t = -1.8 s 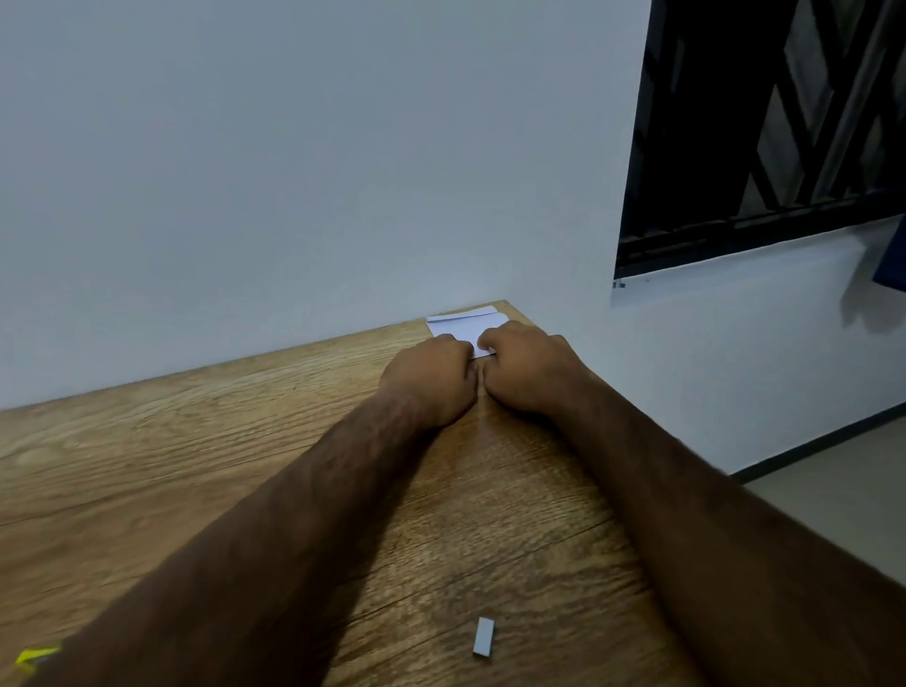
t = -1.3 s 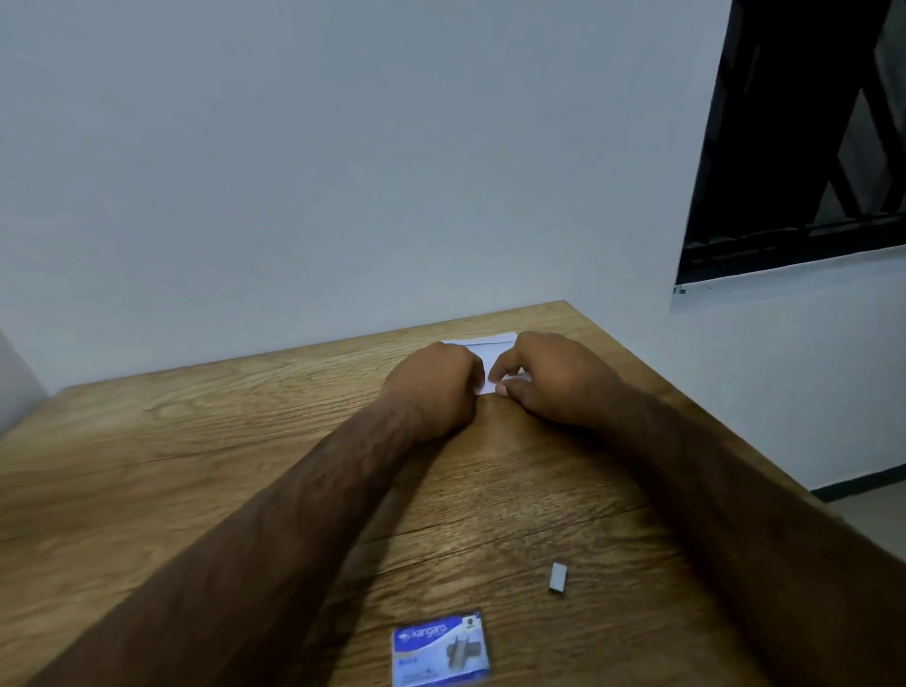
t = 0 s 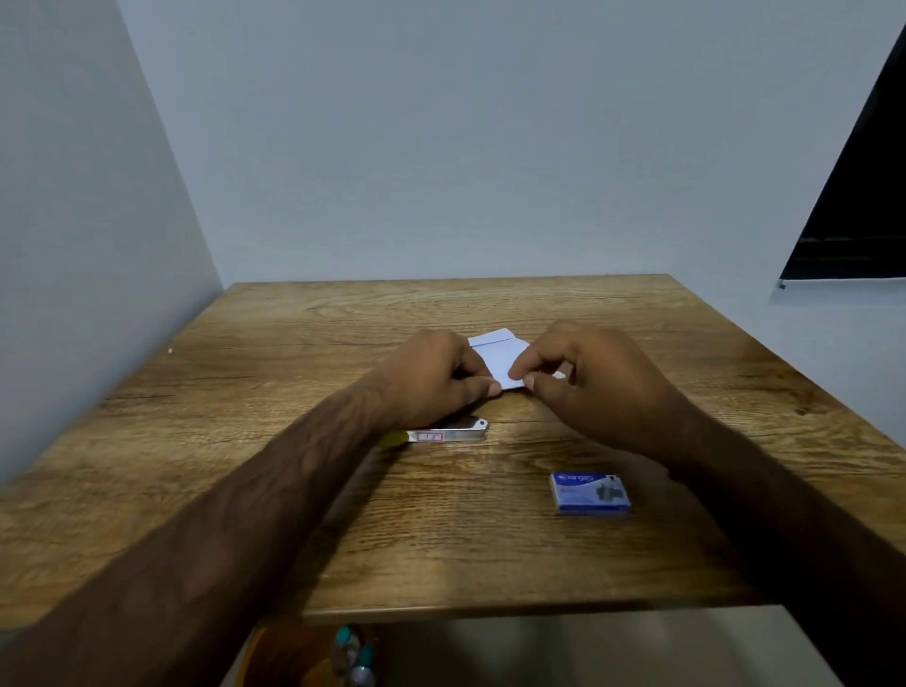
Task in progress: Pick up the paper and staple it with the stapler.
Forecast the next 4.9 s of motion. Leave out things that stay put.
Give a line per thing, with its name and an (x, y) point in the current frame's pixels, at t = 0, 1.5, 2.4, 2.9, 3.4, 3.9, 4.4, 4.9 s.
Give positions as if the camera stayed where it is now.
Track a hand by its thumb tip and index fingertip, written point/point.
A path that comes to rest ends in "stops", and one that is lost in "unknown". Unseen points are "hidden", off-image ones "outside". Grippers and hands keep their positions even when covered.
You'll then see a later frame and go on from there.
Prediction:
white folded paper: (500, 357) (499, 348) (494, 343) (507, 338) (511, 336) (487, 342) (493, 348) (484, 343)
silver and yellow stapler: (436, 432) (563, 373) (533, 363) (537, 372) (539, 376) (539, 382) (454, 451) (486, 476)
left hand: (495, 382)/(486, 398) (493, 367)/(484, 375) (486, 373)/(471, 373) (494, 361)/(476, 367) (489, 366)/(478, 367) (488, 358)/(477, 361) (483, 375)/(481, 372) (486, 382)/(484, 389)
right hand: (526, 374)/(506, 375) (533, 325)/(525, 396) (495, 315)/(497, 378) (491, 326)/(496, 378) (492, 330)/(496, 376) (501, 323)/(494, 393) (407, 489)/(445, 454) (441, 431)/(453, 407)

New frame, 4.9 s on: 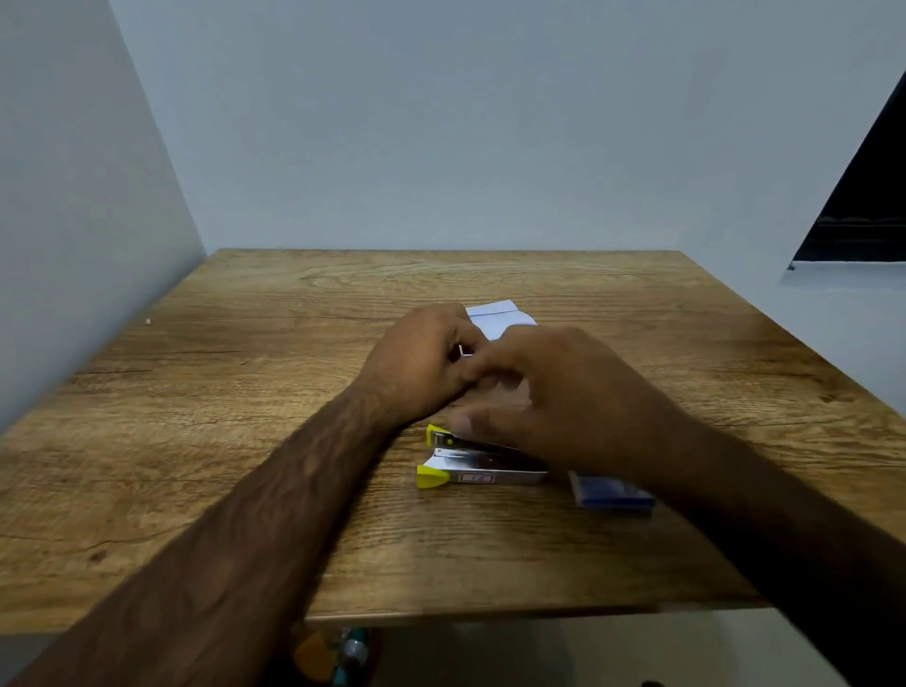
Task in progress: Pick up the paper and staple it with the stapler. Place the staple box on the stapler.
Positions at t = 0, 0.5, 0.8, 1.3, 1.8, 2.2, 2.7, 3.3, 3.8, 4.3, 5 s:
white folded paper: (495, 322) (533, 325) (618, 301) (649, 269) stops
blue staple box: (612, 493) (612, 493) (612, 493) (612, 493) (612, 493) (612, 493) (612, 493) (609, 485) (624, 487) (625, 492) (647, 492)
small strip of staples: (701, 458) (701, 458) (701, 458) (701, 458) (701, 458) (701, 458) (701, 458) (692, 481) (672, 461) hidden hidden
left hand: (495, 363)/(493, 371) (534, 351)/(531, 358) (621, 328)/(605, 344) (656, 297)/(634, 306) (654, 296)/(637, 247) (621, 338)/(593, 319) (637, 473)/(608, 436) (597, 503)/(584, 456) (619, 513)/(594, 465) stops
right hand: (453, 418)/(462, 391) (546, 377)/(544, 344) (635, 337)/(640, 320) (669, 288)/(667, 286) (673, 273)/(683, 249) (685, 301)/(692, 270) (724, 462)/(690, 416) (710, 472)/(689, 490) (700, 452)/(673, 481) (659, 464)/(635, 452) (676, 525)/(647, 461)

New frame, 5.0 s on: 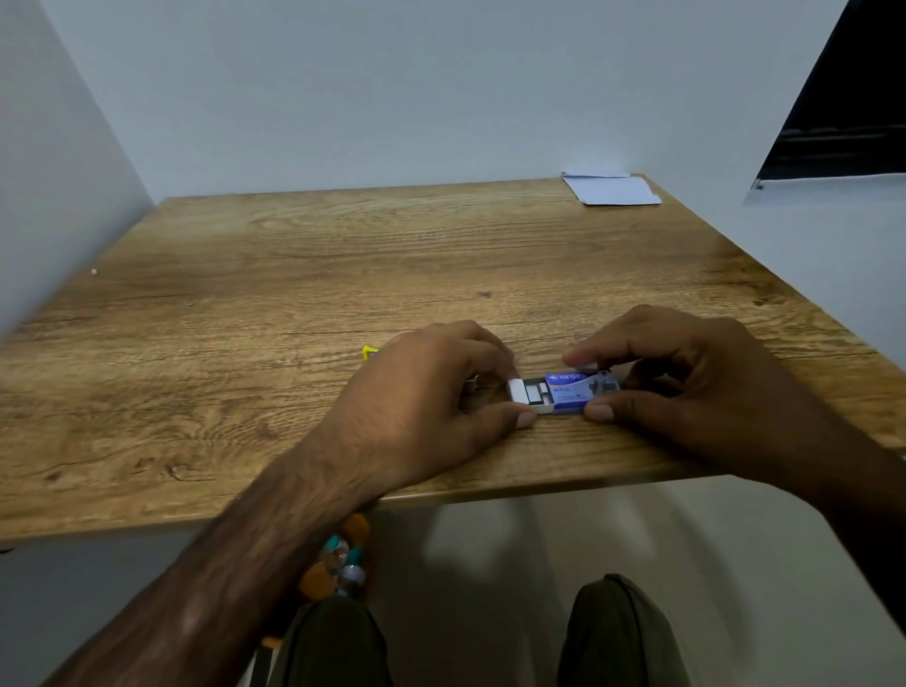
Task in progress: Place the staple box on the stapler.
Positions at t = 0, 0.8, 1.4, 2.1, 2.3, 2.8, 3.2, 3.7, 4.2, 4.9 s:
blue staple box: (573, 391) (573, 389) (560, 392) (550, 393) (548, 394) (555, 390) (578, 393) (550, 397) (566, 391) (627, 376)
small strip of staples: hidden (565, 362) (578, 380) (523, 386) (523, 388) (533, 396) (533, 396) hidden hidden hidden
left hand: (535, 407)/(522, 375) (535, 414)/(531, 383) (533, 413)/(527, 382) (535, 418)/(521, 339) (536, 419)/(521, 337) (535, 417)/(520, 355) (533, 412)/(525, 389) (536, 417)/(516, 386) (531, 417)/(514, 377) (390, 419)/(369, 321)
right hand: (592, 415)/(567, 360) (576, 366)/(534, 346) (588, 409)/(554, 382) (531, 411)/(507, 388) (535, 411)/(508, 390) (553, 407)/(515, 357) (621, 415)/(584, 369) (584, 424)/(548, 382) (592, 416)/(560, 377) (653, 389)/(622, 351)

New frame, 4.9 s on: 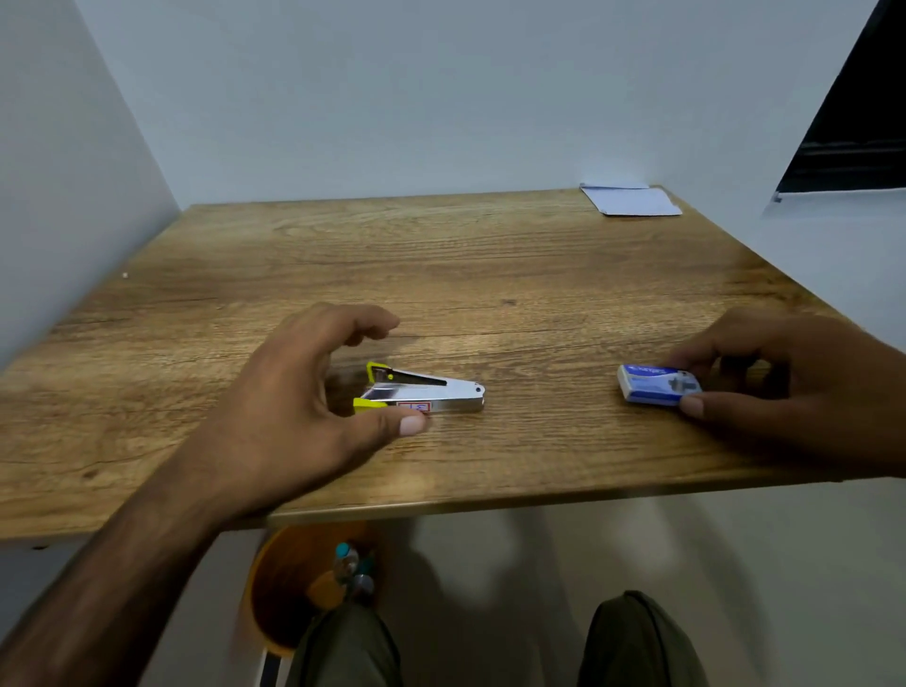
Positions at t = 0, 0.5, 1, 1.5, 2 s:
silver and yellow stapler: (418, 392) (442, 403) (452, 406) (461, 314) (443, 221)
blue staple box: (658, 385) (479, 379) (461, 386) (465, 298) (444, 209)
left hand: (426, 423)/(402, 325) (444, 429)/(426, 341) (436, 417)/(441, 373) (448, 322)/(449, 292) (430, 224)/(429, 208)
right hand: (691, 398)/(656, 359) (507, 403)/(481, 365) (497, 413)/(465, 357) (495, 316)/(480, 298) (456, 220)/(449, 207)

